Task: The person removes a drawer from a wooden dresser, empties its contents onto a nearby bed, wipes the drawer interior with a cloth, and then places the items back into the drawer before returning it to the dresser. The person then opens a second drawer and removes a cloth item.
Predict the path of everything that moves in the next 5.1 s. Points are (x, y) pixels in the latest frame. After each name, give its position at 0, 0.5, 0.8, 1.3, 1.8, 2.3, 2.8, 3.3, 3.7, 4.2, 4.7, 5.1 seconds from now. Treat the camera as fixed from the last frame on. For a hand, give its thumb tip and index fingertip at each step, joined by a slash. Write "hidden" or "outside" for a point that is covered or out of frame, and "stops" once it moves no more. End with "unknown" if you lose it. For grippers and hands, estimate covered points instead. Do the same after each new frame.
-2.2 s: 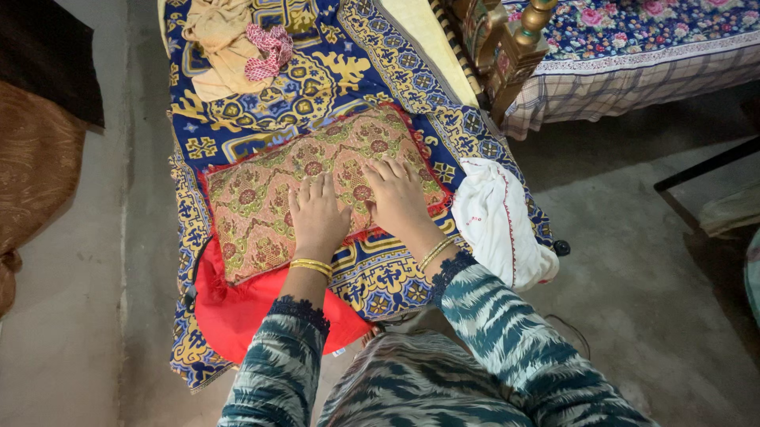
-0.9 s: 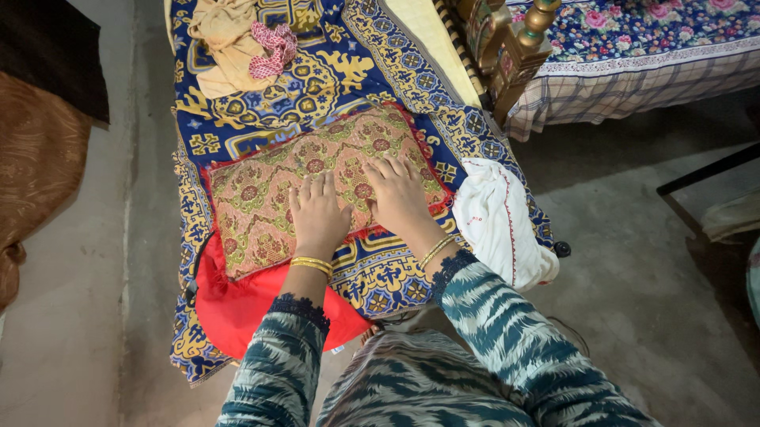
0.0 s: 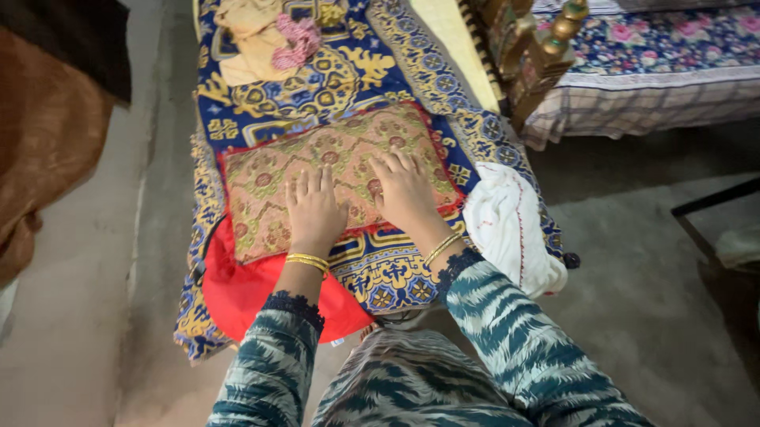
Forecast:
left hand: (346, 201)/(324, 164) (284, 206)/(260, 160) (225, 211)/(192, 165) (121, 167)/(79, 109) (80, 74)/(41, 3) (101, 13)/outside outside outside outside outside outside outside
right hand: (379, 195)/(373, 159) (319, 199)/(316, 164) (273, 196)/(261, 159) (158, 153)/(146, 111) (109, 61)/(104, 21) (125, 4)/outside outside outside outside outside outside outside

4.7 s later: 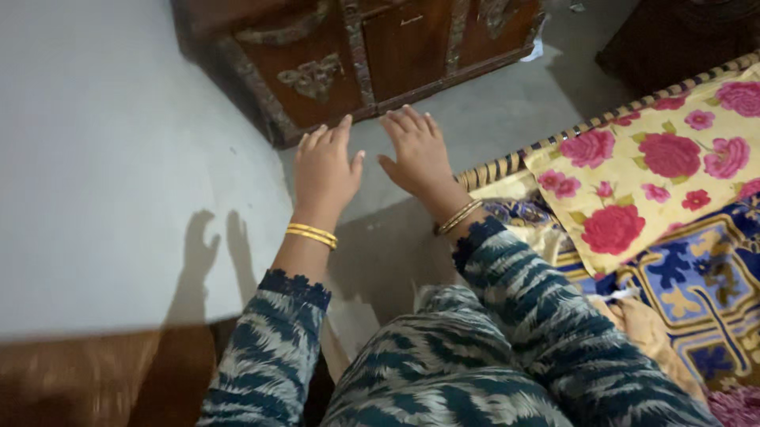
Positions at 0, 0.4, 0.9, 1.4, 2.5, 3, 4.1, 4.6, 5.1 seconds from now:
wooden drawer: hidden outside outside outside outside outside (572, 13) (669, 57) outside
white rolled packet with red band: hidden hidden hidden hidden hidden hidden outside (684, 22) outside
clear glass bottle with yellow cap: hidden hidden hidden hidden hidden hidden outside (709, 62) outside
small jar with green lid: hidden outside outside outside outside outside (594, 17) (685, 66) outside
small white and orange tube: hidden hidden hidden hidden hidden hidden (618, 4) (724, 74) outside
peach lotion bottle: hidden outside outside outside outside hidden (549, 48) (627, 77) (739, 109)
oil bottle with orange cap: hidden hidden hidden hidden hidden hidden hidden (680, 77) (731, 132)
gold jewelry on white card: hidden hidden hidden hidden hidden hidden (566, 48) (641, 91) (732, 139)
left hand: (362, 155)/(346, 118) (428, 47)/outside outside outside outside outside outside (652, 23)/(685, 15) (748, 57)/outside
right hand: (381, 160)/(384, 118) (447, 42)/outside outside outside outside outside (600, 36)/(617, 46) (673, 87)/(690, 111) (726, 137)/(717, 160)

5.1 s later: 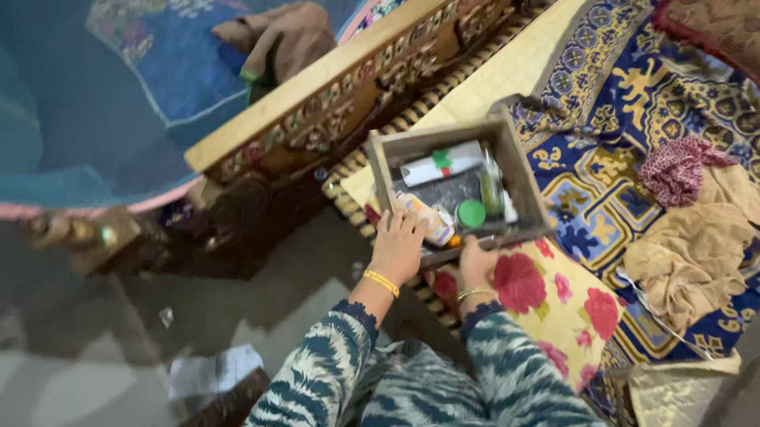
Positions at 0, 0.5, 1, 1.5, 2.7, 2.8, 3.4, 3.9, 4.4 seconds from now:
wooden drawer: (457, 190) (467, 196) (454, 185) (446, 180) (476, 187) stops
white rolled packet with red band: (442, 163) (457, 167) (452, 156) (445, 163) (485, 174) stops
clear glass bottle with yellow cap: (490, 186) (498, 197) (491, 183) (487, 188) (519, 201) stops
small jar with green lid: (471, 213) (473, 218) (460, 201) (464, 210) (470, 213) stops
peach lotion bottle: (425, 219) (439, 223) (434, 211) (409, 198) (441, 186) stops
oil bottle with orange cap: (473, 238) (471, 241) hidden hidden (457, 232) (457, 232) hidden hidden hidden
left hand: (416, 247)/(424, 220) (429, 199)/(441, 180) (435, 199)/(458, 170) (449, 252)/(461, 212) (445, 182)/(453, 149) (444, 177)/(452, 146) (438, 179)/(448, 155) (439, 184)/(450, 164) (441, 184)/(455, 167)
right hand: (468, 236)/(484, 237) (465, 231)/(494, 261) (461, 199)/(493, 183) (495, 210)/(530, 196) (477, 204)/(498, 190) (467, 204)/(485, 187) (467, 229)/(483, 213) (468, 226)/(488, 210) (469, 220)/(495, 201)

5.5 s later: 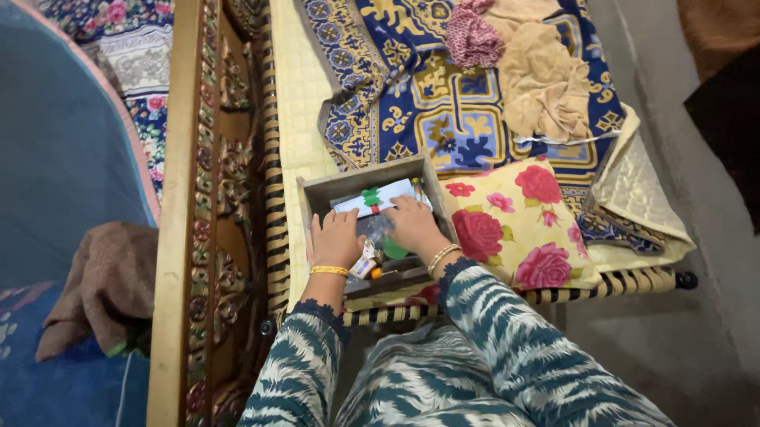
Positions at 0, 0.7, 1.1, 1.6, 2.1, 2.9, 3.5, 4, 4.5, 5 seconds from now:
white rolled packet with red band: (373, 199) (373, 199) (373, 199) (373, 199) (373, 199) (382, 196) (372, 192) (413, 127) (396, 141) (396, 141)
left hand: (363, 239)/(355, 209) (351, 231)/(355, 228) (358, 234)/(352, 236) (340, 233)/(339, 218) (326, 220)/(322, 212) (368, 243)/(334, 222) (360, 243)/(330, 226) (360, 245)/(335, 229) stops
right hand: (388, 236)/(384, 213) (374, 233)/(370, 221) (372, 234)/(367, 221) (363, 233)/(359, 224) (382, 222)/(382, 212) (390, 216)/(389, 192) (384, 193)/(377, 185) (414, 141)/(414, 136) (415, 215)/(434, 190) (407, 198)/(418, 184)

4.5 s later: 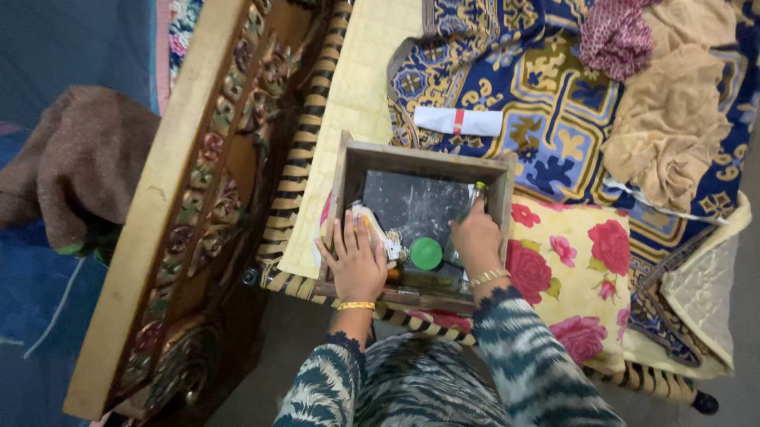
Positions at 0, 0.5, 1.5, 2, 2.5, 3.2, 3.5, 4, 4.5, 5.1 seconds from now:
clear glass bottle with yellow cap: (474, 211) (461, 208) (537, 185) (529, 196) stops
small jar with green lid: (425, 254) (425, 254) (425, 254) (425, 254) (423, 249) (419, 241) (502, 156) (536, 132) stops
small white and orange tube: hidden hidden (479, 207) (452, 201) (401, 228) (395, 226) (378, 202) (382, 204) (426, 175) (510, 131)
gold jewelry on white card: (393, 246) (393, 246) (393, 246) (393, 246) (393, 246) (393, 246) (393, 246) (393, 246) (393, 246) (412, 241)
left hand: (380, 244)/(358, 214) (379, 248)/(359, 219) (381, 247)/(364, 219) (376, 251)/(361, 221) (372, 253)/(358, 223) (368, 258)/(354, 227) (365, 255)/(351, 226) (368, 257)/(354, 224) (368, 259)/(354, 226) (358, 261)/(340, 226)
right hand: (450, 221)/(482, 201) (452, 205)/(469, 191) (570, 202)/(563, 201) (464, 217)/(474, 195) (409, 243)/(412, 221) (417, 238)/(421, 217) (556, 183)/(559, 173) (406, 210)/(394, 190) (432, 189)/(442, 178) (367, 261)/(382, 226)

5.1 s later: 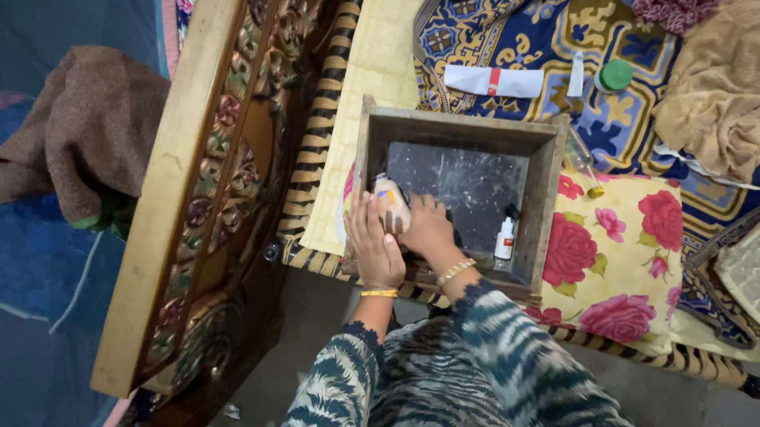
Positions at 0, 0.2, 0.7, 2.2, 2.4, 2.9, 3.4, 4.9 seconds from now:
peach lotion bottle: (391, 206) (389, 209) (518, 160) (528, 86) stops
oil bottle with orange cap: (449, 259) (449, 259) (449, 259) (447, 252) (538, 164) (598, 111) stops
small white dropper bottle: (505, 240) (505, 240) (505, 240) (505, 240) (505, 240) (496, 232) (488, 226) (550, 90)
gold jewelry on white card: (443, 217) (452, 214) (479, 207) hidden hidden hidden hidden hidden
left hand: (392, 234)/(371, 196) (391, 233)/(370, 195) (394, 235)/(376, 196) (399, 238)/(385, 202) (399, 240)/(385, 204) (400, 240)/(387, 203) (398, 239)/(384, 203) (390, 239)/(374, 200)
right hand: (395, 234)/(411, 196) (389, 226)/(406, 208) (505, 186)/(501, 163) (448, 264)/(454, 244) (540, 184)/(536, 176) (498, 241)/(502, 210) (482, 237)/(496, 206) (397, 215)/(392, 208)

